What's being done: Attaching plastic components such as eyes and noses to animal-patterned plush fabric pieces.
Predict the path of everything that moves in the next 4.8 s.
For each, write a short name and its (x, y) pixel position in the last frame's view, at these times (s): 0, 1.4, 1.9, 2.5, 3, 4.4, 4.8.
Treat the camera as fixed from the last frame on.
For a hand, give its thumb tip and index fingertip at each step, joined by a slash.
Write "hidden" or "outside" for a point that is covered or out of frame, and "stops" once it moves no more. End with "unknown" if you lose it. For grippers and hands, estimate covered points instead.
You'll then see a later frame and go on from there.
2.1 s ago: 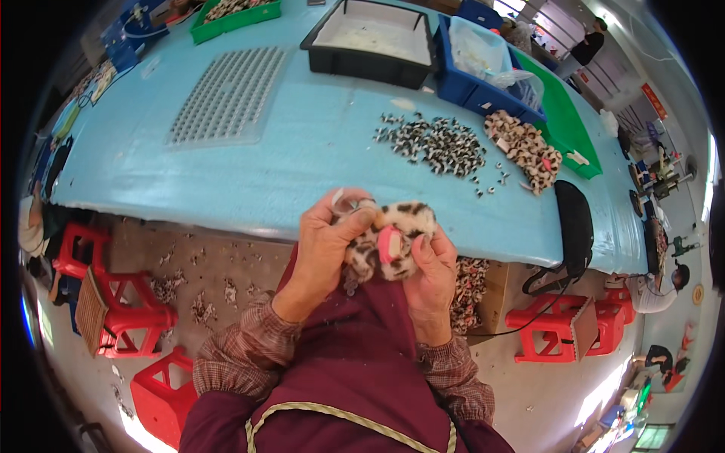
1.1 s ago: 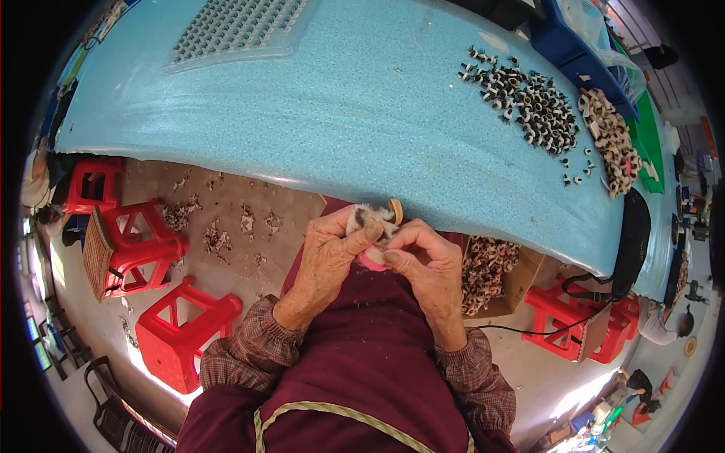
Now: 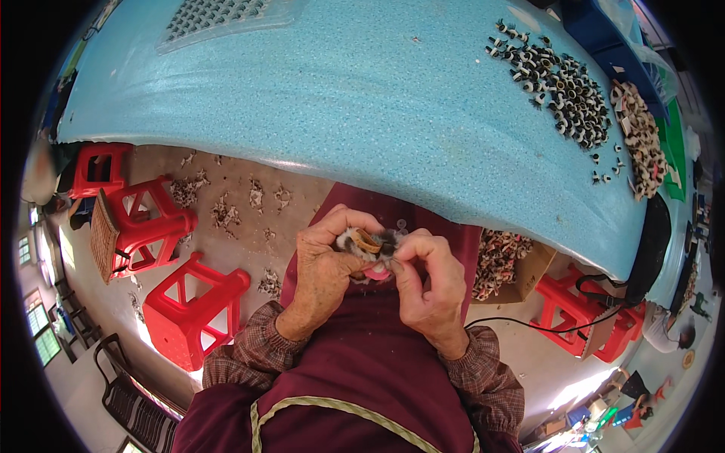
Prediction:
leopard-print plush piece: (369, 249) (376, 254) (385, 259) (375, 257) (375, 259) (373, 269) (384, 256)
left hand: (374, 253)/(374, 234) (378, 235)/(375, 231) (381, 241)/(367, 233) (371, 240)/(351, 234) (376, 248)/(362, 250) (371, 238)/(361, 243) (359, 247)/(356, 238)
right hand: (393, 253)/(404, 243) (395, 240)/(394, 221) (414, 231)/(408, 226) (390, 260)/(396, 263) (381, 251)/(390, 227) (374, 254)/(385, 247) (387, 250)/(396, 237)

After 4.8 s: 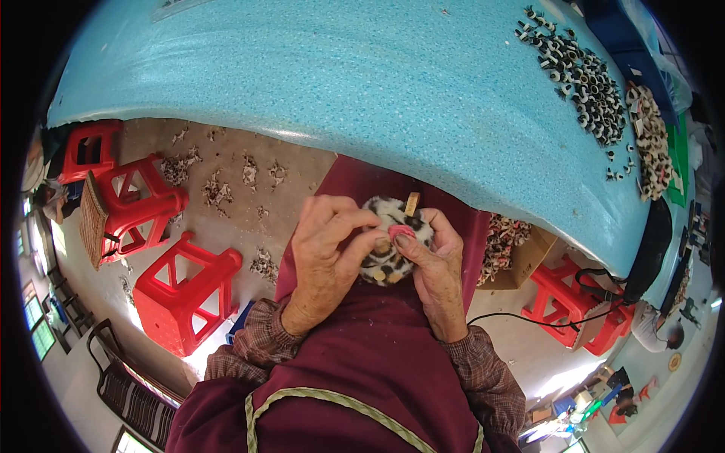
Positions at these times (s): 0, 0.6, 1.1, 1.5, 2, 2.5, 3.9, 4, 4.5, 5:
leopard-print plush piece: (393, 240) (397, 244) (392, 253) (405, 235) (379, 233) (379, 234) (378, 267) stops
left hand: (367, 230)/(364, 220) (381, 229)/(381, 236) (372, 222)/(379, 232) (393, 231)/(390, 242) (386, 226)/(385, 213) (378, 228)/(379, 210) (381, 246)/(382, 224) (375, 245)/(373, 222) (374, 254)/(390, 237) (378, 244)/(390, 237)
right hand: (396, 233)/(406, 219) (392, 243)/(407, 232) (386, 242)/(401, 231) (403, 234)/(406, 212) (400, 239)/(403, 214) (402, 239)/(411, 235) (402, 242)/(400, 236) (407, 238)/(406, 236) (408, 231)/(407, 229) (408, 234)/(409, 236)

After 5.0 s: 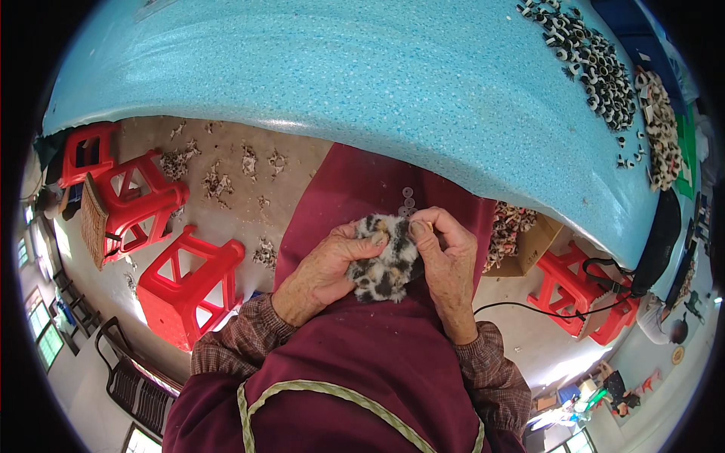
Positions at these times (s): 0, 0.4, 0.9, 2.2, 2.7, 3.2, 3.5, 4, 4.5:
leopard-print plush piece: (383, 258) (383, 268) (386, 284) (393, 269) (395, 267) (389, 264) (387, 240) stops
left hand: (377, 234)/(390, 226) (382, 268)/(379, 256) (370, 284)/(388, 274) (385, 243)/(400, 235) (390, 235)/(404, 236) (385, 233)/(397, 222) (372, 210)/(386, 202) stops
right hand: (409, 224)/(409, 226) (419, 244)/(417, 229) (411, 271)/(419, 265) (423, 223)/(414, 231) (421, 223)/(415, 219) (428, 232)/(426, 224) (607, 183)/(609, 171) (581, 118)/(583, 102) (582, 114)/(580, 103)

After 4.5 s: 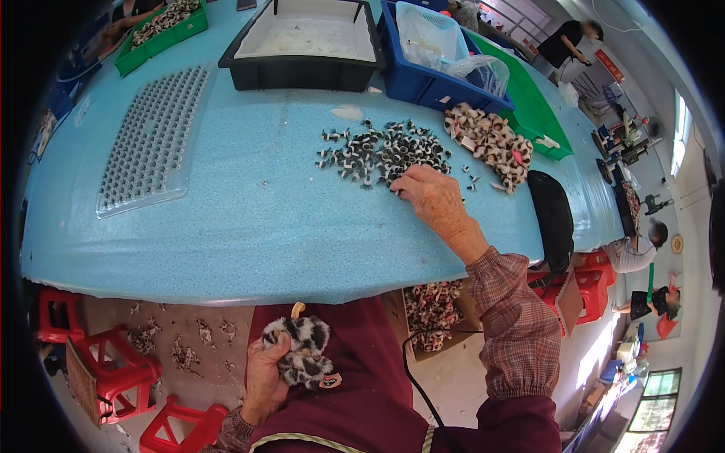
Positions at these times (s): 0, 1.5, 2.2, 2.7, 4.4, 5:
leopard-print plush piece: (300, 351) (316, 383) (328, 398) (318, 406) (330, 404) (322, 399)
small translucent washer: (312, 317) (312, 317) (312, 317) (312, 317) (312, 317) (302, 368)
left hand: (284, 333)/(291, 327) (325, 391)/(315, 374) (310, 398)/(325, 377) (318, 408)/(318, 396) (306, 405)/(322, 388) (307, 403)/(313, 393)
right hand: (404, 193)/(397, 187) (328, 382)/(327, 378) (334, 387)/(321, 373) (330, 402)/(329, 391) (332, 329)/(327, 324) (308, 365)/(303, 361)

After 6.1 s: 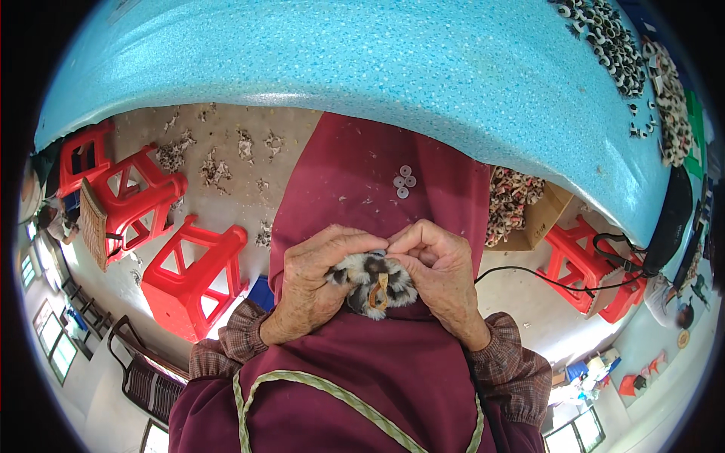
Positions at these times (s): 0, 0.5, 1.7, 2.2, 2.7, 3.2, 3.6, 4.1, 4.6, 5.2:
leopard-print plush piece: (375, 283) (377, 290) (375, 278) (373, 285) (375, 286) (376, 280) (375, 272) (379, 249) (389, 240) (392, 257)
plastic toy eye: hidden hidden hidden hidden hidden hidden hidden (383, 230) (377, 224) (374, 250)
left hand: (360, 272)/(378, 242) (367, 280)/(382, 251) (373, 273)/(379, 248) (373, 283)/(378, 257) (379, 288)/(375, 262) (375, 276)/(377, 251) (369, 267)/(375, 244) (381, 231)/(384, 214) (383, 235)/(390, 205) (383, 263)/(397, 232)
right hand: (386, 258)/(389, 247) (380, 292)/(393, 272) (380, 279)/(397, 256) (382, 281)/(396, 265) (385, 274)/(395, 266) (368, 291)/(388, 262) (368, 279)/(388, 259) (407, 223)/(409, 210) (424, 212)/(416, 194) (409, 216)/(410, 196)

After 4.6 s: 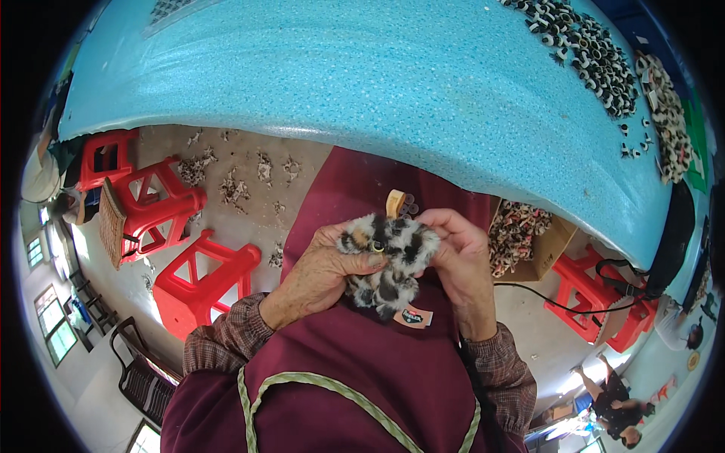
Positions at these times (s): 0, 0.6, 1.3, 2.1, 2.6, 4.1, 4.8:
leopard-print plush piece: (387, 260) (390, 276) (394, 269) (354, 265) (350, 254) (365, 231) (365, 244)
plastic toy eye: (377, 246) (374, 269) (384, 257) (350, 248) (332, 243) (348, 215) (356, 229)
plastic toy eye: hidden hidden hidden hidden hidden (620, 138) (395, 251)
left hand: (381, 256)/(390, 229) (381, 281)/(395, 253) (393, 266)/(405, 242) (352, 260)/(361, 242) (351, 247)/(358, 233) (360, 222)/(369, 199) (364, 234)/(377, 222)
right hand: (420, 236)/(414, 220) (407, 240)/(408, 221) (418, 233)/(415, 238) (443, 236)/(446, 233) (595, 101)/(598, 88) (614, 148)/(615, 131) (397, 258)/(393, 239)

